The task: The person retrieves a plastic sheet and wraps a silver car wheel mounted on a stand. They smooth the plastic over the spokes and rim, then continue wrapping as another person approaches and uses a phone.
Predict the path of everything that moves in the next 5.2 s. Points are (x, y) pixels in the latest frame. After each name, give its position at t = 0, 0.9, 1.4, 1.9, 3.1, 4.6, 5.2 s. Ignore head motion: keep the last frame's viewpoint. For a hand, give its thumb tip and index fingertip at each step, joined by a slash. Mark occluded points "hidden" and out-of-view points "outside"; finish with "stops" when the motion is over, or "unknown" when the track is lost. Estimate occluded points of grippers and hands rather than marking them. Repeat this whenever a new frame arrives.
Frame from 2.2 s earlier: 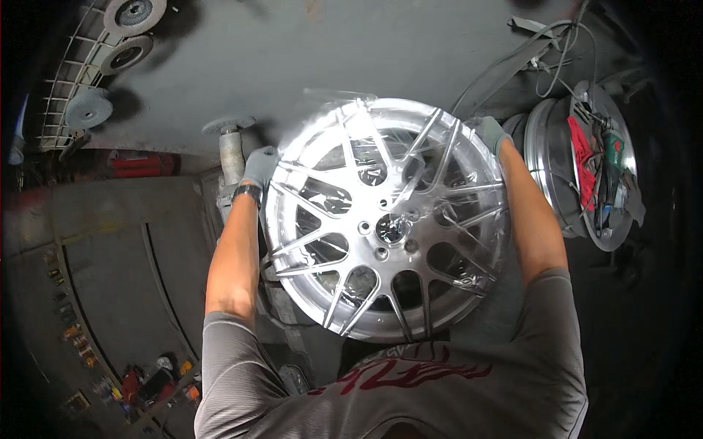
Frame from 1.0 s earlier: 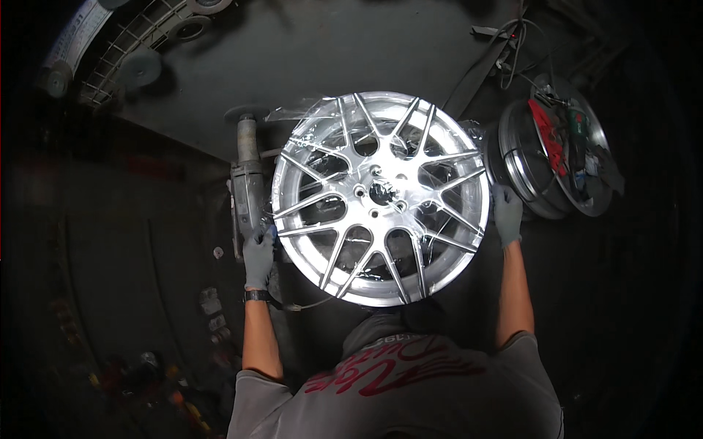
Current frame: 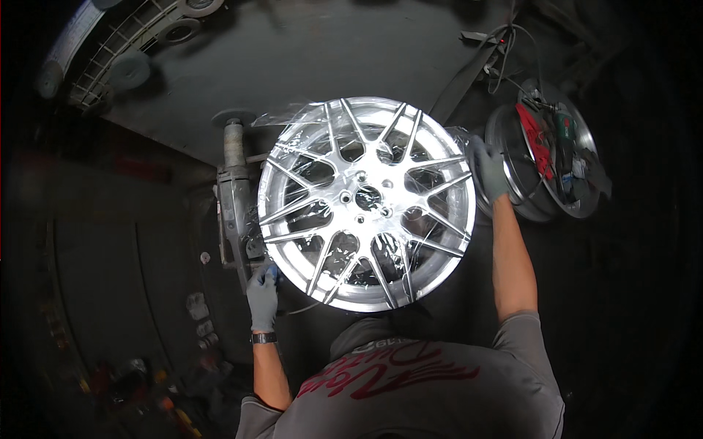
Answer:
clear plastic sheet: (368, 203) (366, 209) (369, 210) (361, 229) (358, 232) (359, 229) (358, 224)
left hand: (271, 269)/(275, 266) (257, 255)/(263, 256) (283, 281)/(292, 284) (260, 287)/(268, 286) (289, 308)/(289, 301) (298, 302)/(296, 304) (316, 280)/(314, 278)
right hand: (483, 143)/(480, 147) (503, 169)/(504, 171) (474, 159)/(484, 158) (477, 242)/(475, 242) (497, 231)/(508, 223) (459, 263)/(466, 262) (448, 253)/(453, 253)

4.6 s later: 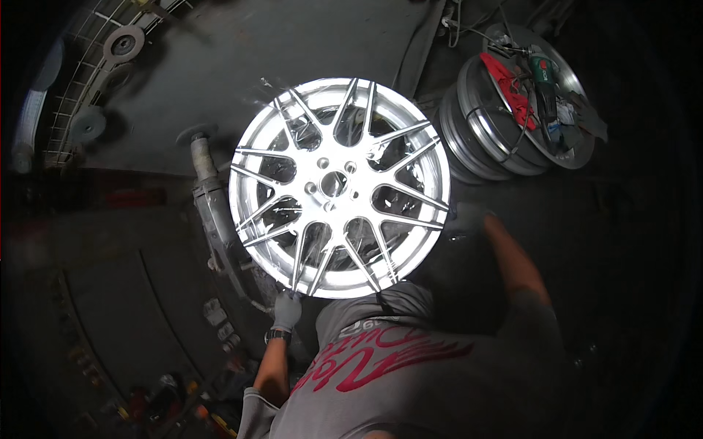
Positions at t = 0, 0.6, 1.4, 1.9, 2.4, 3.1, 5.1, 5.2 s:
clear plastic sheet: (338, 214) (336, 209) (320, 220) (314, 224) (321, 218) (334, 200) (309, 225) (309, 225)
left hand: (296, 294)/(294, 297) (307, 271)/(306, 269) (310, 285)/(321, 284) (305, 283)/(312, 276) (301, 280)/(308, 273) (322, 268)/(323, 255) (285, 282)/(294, 281) (285, 282)/(294, 281)
right hand: (446, 233)/(455, 230) (435, 223)/(441, 221) (307, 298)/(308, 299) (303, 312)/(306, 305) (327, 290)/(328, 296) (276, 275)/(276, 269) (292, 291)/(293, 281) (292, 290)/(293, 281)

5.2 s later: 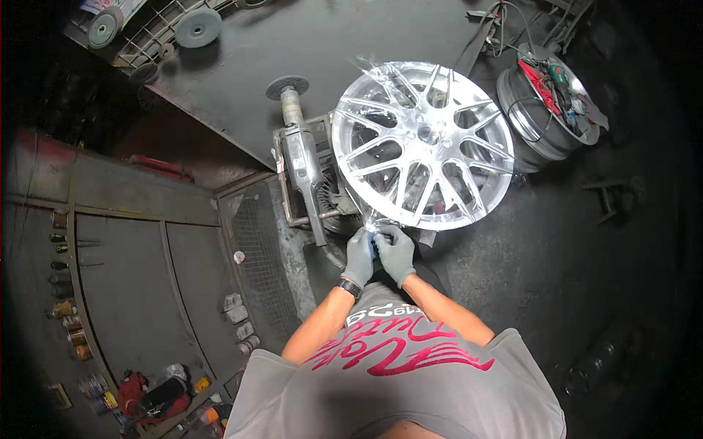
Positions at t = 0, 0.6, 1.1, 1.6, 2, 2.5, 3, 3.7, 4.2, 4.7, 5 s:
clear plastic sheet: (404, 170) (405, 170) (407, 171) (408, 171) (408, 171) (410, 163) (425, 159) (408, 166) (429, 164) (419, 172) (426, 171)
left hand: (368, 231)/(378, 231) (369, 228)/(376, 228) (372, 231)/(377, 229) (372, 230)/(374, 226) (378, 229)/(384, 226) (373, 224)/(377, 220) (363, 218)/(365, 212) (338, 221)/(336, 212) (345, 223)/(342, 211) (336, 202)/(333, 194) (334, 182)/(332, 175)
right hand: (378, 236)/(380, 228) (384, 225)/(381, 228) (385, 233)/(384, 230) (385, 233)/(384, 232) (382, 238)/(382, 238) (381, 254)/(382, 245) (525, 154)/(532, 147) (512, 213)/(514, 208) (501, 170)/(498, 169) (496, 206)/(497, 207) (492, 227)/(496, 227)

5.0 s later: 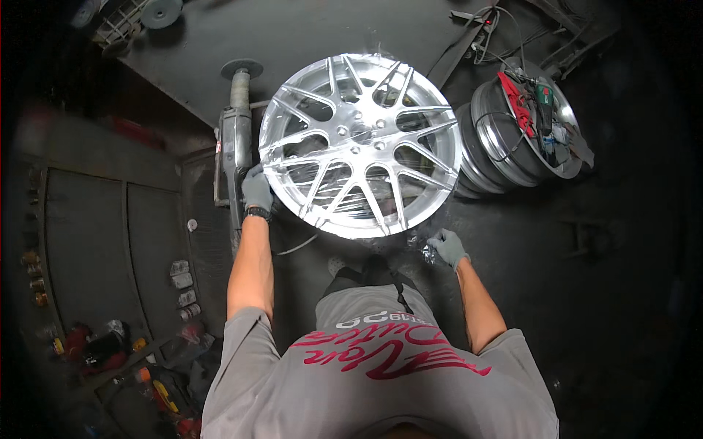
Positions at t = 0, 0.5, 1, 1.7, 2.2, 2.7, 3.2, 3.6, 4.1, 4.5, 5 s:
clear plastic sheet: (360, 170) (356, 164) (371, 182) (370, 164) (355, 156) (350, 156) (364, 152) (367, 158) (374, 160) (377, 158) (372, 162)
left hand: (264, 170)/(265, 163) (330, 246)/(328, 238) (362, 246)/(370, 249) (351, 240)/(358, 239) (358, 245)/(363, 243) (349, 247)/(358, 245) (369, 245)/(377, 243) (368, 251)/(372, 247) (376, 244)/(377, 241) (374, 247)/(375, 243) (365, 250)/(365, 248)
right hand: (428, 240)/(433, 241) (413, 254)/(418, 256) (425, 251)/(425, 252) (452, 110)/(453, 103) (367, 81)/(355, 72) (342, 74)/(335, 66) (410, 78)/(405, 65) (445, 204)/(446, 192) (447, 193)/(449, 186) (456, 170)/(453, 171) (447, 187)/(447, 186)

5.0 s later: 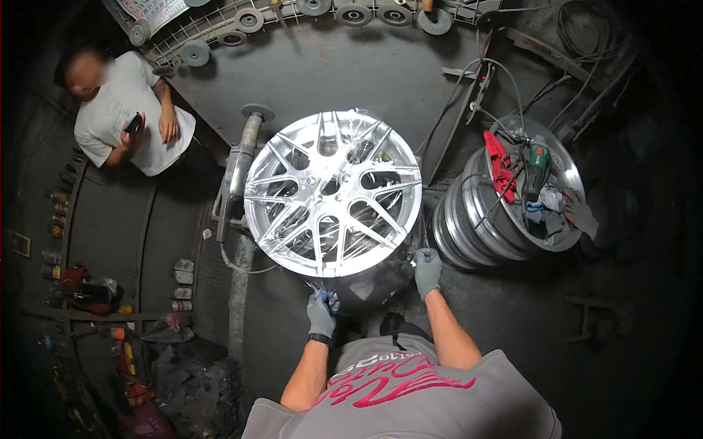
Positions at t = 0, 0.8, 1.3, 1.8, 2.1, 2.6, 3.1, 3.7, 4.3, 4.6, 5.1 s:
clear plastic sheet: (346, 214) (340, 206) (344, 200) (334, 206) (329, 210) (351, 243) (333, 281) (311, 319) (284, 402) (270, 431) (253, 436)
left hand: (323, 292)/(324, 290) (354, 279)/(355, 281) (358, 272)/(360, 271) (310, 293)/(313, 288) (289, 306)/(293, 303) (357, 315)/(355, 307) (361, 334)/(360, 325) (344, 352)/(344, 346) (290, 423)/(290, 418) outside outside
right hand: (417, 251)/(418, 250) (380, 267)/(384, 266) (375, 272)/(380, 270) (350, 285)/(355, 281) (357, 288)/(364, 284) (438, 257)/(444, 241) (391, 242)/(389, 205) (367, 330)/(362, 325) (310, 427)/(305, 418) outside/(291, 438) (270, 438)/(269, 432)

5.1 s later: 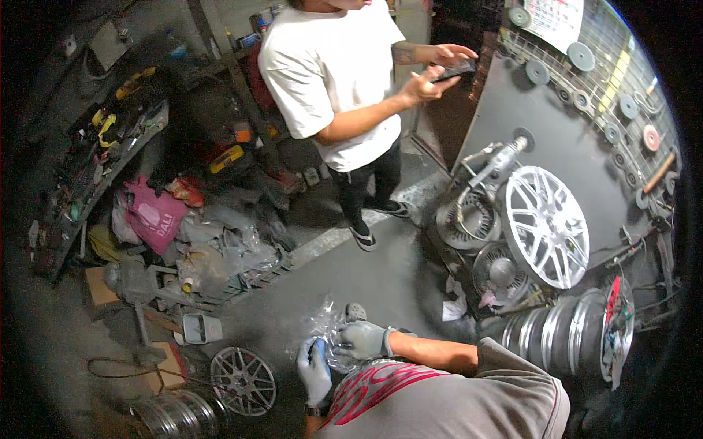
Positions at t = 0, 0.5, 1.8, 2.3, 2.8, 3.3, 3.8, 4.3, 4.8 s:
clear plastic sheet: (324, 335) (295, 261) (366, 181) (377, 188) (388, 197) (388, 208) (385, 220) (391, 237) (400, 280)
left hand: (318, 344)/(322, 341) (292, 267)/(295, 267) (362, 179)/(365, 182) (379, 197)/(386, 199) (394, 207)/(400, 210) (388, 215)/(393, 220) (377, 225)/(384, 232) (383, 249)/(390, 254) (384, 301)/(393, 304)
right hand: (340, 352)/(340, 345) (309, 280)/(310, 278) (354, 201)/(358, 197) (369, 218)/(374, 215) (384, 232)/(386, 226) (372, 238)/(377, 235) (358, 240)/(362, 243) (363, 267)/(370, 265) (366, 313)/(370, 309)

